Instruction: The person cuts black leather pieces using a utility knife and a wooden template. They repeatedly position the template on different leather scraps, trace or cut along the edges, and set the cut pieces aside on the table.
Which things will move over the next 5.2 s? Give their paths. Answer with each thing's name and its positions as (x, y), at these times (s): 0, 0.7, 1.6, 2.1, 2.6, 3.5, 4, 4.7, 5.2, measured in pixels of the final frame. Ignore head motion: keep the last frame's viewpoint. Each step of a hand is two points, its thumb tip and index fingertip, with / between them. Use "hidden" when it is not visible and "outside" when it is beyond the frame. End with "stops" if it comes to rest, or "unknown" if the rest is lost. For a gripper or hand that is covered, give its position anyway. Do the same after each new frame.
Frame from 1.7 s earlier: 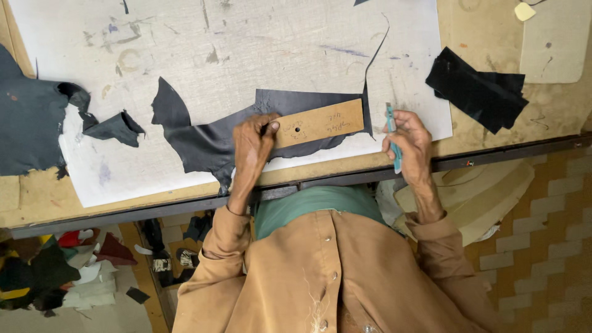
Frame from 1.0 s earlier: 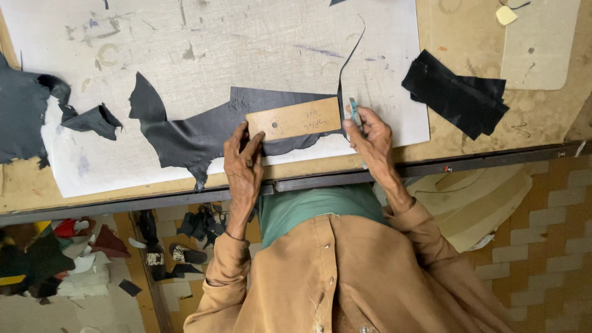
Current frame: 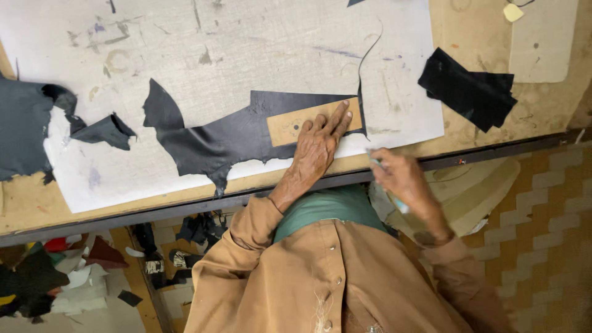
rectangular wooden template: (314, 122) (322, 119) (325, 119) (328, 120) (331, 120) (312, 126) (300, 131) (344, 124) (283, 116)
teal utility knife: (388, 182) (312, 105) (321, 155) (315, 151) (309, 147) (429, 143) (457, 146) (569, 147) (447, 105)
black leather rectangle: hidden hidden hidden hidden hidden (313, 125) (386, 114) (547, 102) (468, 85)
small dark leather offcut: hidden hidden hidden hidden hidden (327, 146) (327, 146) (332, 165) (322, 176)
left hand: (330, 137)/(343, 113) (331, 172)/(319, 138) (305, 122)/(314, 118) (308, 117)/(332, 115) (314, 121)/(332, 119) (298, 166)/(314, 151) (266, 158)/(282, 145) (341, 134)/(360, 140) (252, 141)/(257, 130)
right hand: (374, 160)/(372, 146) (288, 118)/(272, 110) (322, 157)/(319, 144) (282, 143)/(283, 139) (315, 152)/(292, 143) (414, 143)/(403, 126) (437, 133)/(427, 118) (556, 133)/(566, 115) (444, 110)/(444, 105)

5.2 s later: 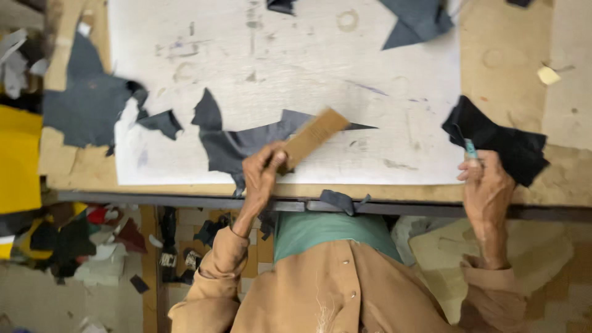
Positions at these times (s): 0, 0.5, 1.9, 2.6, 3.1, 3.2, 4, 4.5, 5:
rectangular wooden template: (310, 139) (146, 154) (297, 143) (408, 100) (381, 106) (359, 128) (301, 137) (305, 142) (300, 138)
teal utility knife: (472, 155) (330, 117) (321, 141) (435, 143) (436, 144) (427, 141) (356, 156) (362, 164) (353, 133)
irregular black leather scrap: (239, 145) (247, 145) (279, 124) stops
left hand: (278, 156)/(284, 147) (163, 169)/(155, 163) (237, 105)/(227, 92) (298, 165)/(276, 126) (348, 170)/(331, 121) (308, 160)/(289, 120) (265, 153)/(266, 140) (269, 156)/(273, 144) (304, 175)/(297, 148)
right hand: (468, 159)/(469, 155) (321, 127)/(330, 117) (319, 159)/(318, 129) (417, 135)/(419, 134) (413, 132)/(421, 127) (400, 131)/(404, 126) (340, 157)/(345, 144) (343, 161)/(350, 151) (345, 129)/(338, 117)

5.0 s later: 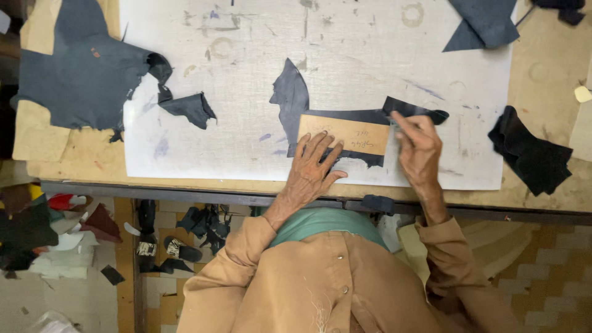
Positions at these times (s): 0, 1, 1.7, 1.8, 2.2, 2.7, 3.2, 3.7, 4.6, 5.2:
rectangular wooden template: (343, 135) (343, 138) (353, 139) (354, 139) (356, 143) (354, 144) (343, 139) (285, 23) (278, 7) (278, 7)
teal utility knife: (403, 135) (451, 148) (305, 134) (305, 135) (347, 149) (399, 167) (451, 184) (385, 153) (535, 193) (507, 179)
black leather rectangle: hidden hidden hidden hidden hidden hidden hidden (325, 138) (506, 157) (509, 140)
left hand: (345, 175)/(339, 146) (349, 175)/(346, 146) (333, 132)/(352, 132) (334, 134)/(356, 133) (336, 138)/(360, 143) (334, 143)/(355, 141) (324, 148)/(344, 139) (321, 101)/(315, 69) (480, 121)/(493, 106) (487, 151)/(514, 127)
right hand: (394, 130)/(390, 117) (421, 140)/(415, 134) (304, 134)/(305, 126) (305, 131)/(305, 127) (306, 178)/(309, 156) (323, 167)/(309, 150) (444, 188)/(427, 169) (378, 158)/(360, 135) (534, 194)/(539, 186) (501, 173)/(507, 167)

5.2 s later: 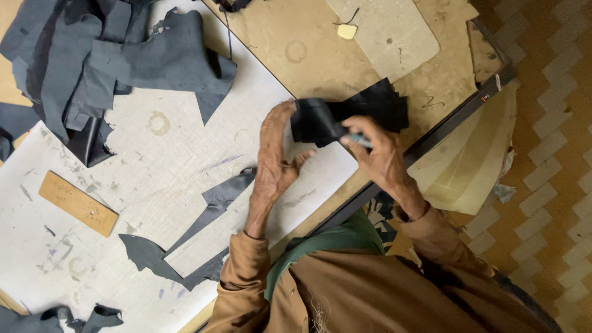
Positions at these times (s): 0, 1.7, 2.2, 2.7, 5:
teal utility knife: (359, 141) (341, 100) (370, 93) (368, 82) hidden
irregular black leather scrap: (176, 246) (176, 246) (176, 246) (205, 257) hidden
stack of black leather rectangles: (365, 111) (203, 101) hidden hidden hidden
left hand: (308, 151)/(298, 123) (186, 118)/(182, 105) (125, 133)/(119, 131) (210, 260)/(207, 255) unknown
right hand: (349, 141)/(349, 131) (332, 106)/(333, 82) (371, 90)/(373, 74) (374, 83)/(379, 66) (299, 248)/(301, 242)

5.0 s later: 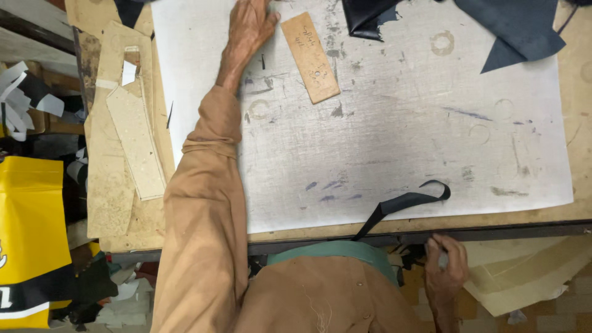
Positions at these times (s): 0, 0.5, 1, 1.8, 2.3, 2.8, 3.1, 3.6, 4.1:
teal utility knife: hidden hidden hidden outside outside outside (581, 143) outside (561, 203)
narrow black leather strip: (405, 201) (396, 233) (431, 246) (479, 263) hidden hidden hidden hidden hidden
triangular black leather piece: hidden hidden outside (362, 148) (412, 162) (550, 165) (390, 165) stops
right hand: (430, 239)/(438, 236) (396, 245)/(398, 238) (395, 264)/(392, 262) (503, 279)/(506, 279) (518, 201)/(518, 194) outside (583, 160)/(585, 161) (590, 157)/outside (563, 196)/(566, 193)

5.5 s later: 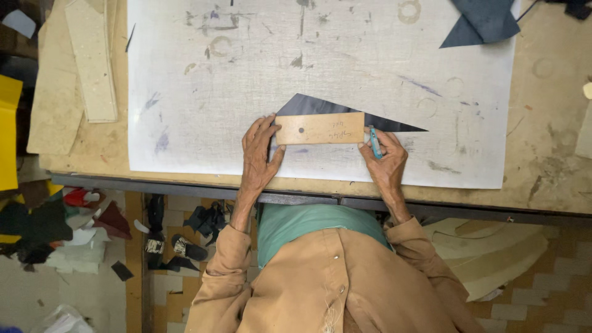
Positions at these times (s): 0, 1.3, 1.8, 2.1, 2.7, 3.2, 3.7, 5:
rectangular wooden template: (320, 129) (327, 130) (321, 130) (319, 131) (325, 132) (335, 134) (330, 134) (250, 53)
teal utility knife: (375, 143) (325, 114) (408, 122) (371, 123) (380, 180) (337, 191) (301, 200) (543, 122)
left hand: (284, 147)/(279, 127) (337, 179)/(325, 148) (337, 160)/(327, 135) (346, 156)/(353, 128) (335, 141)/(343, 128) (330, 126)/(345, 129) (323, 135)/(348, 127) (261, 59)/(237, 40)
right hand: (360, 145)/(365, 128) (297, 123)/(289, 116) (405, 123)/(400, 113) (369, 125)/(373, 116) (374, 174)/(374, 165) (282, 133)/(286, 125) (303, 201)/(303, 185) (519, 112)/(521, 89)

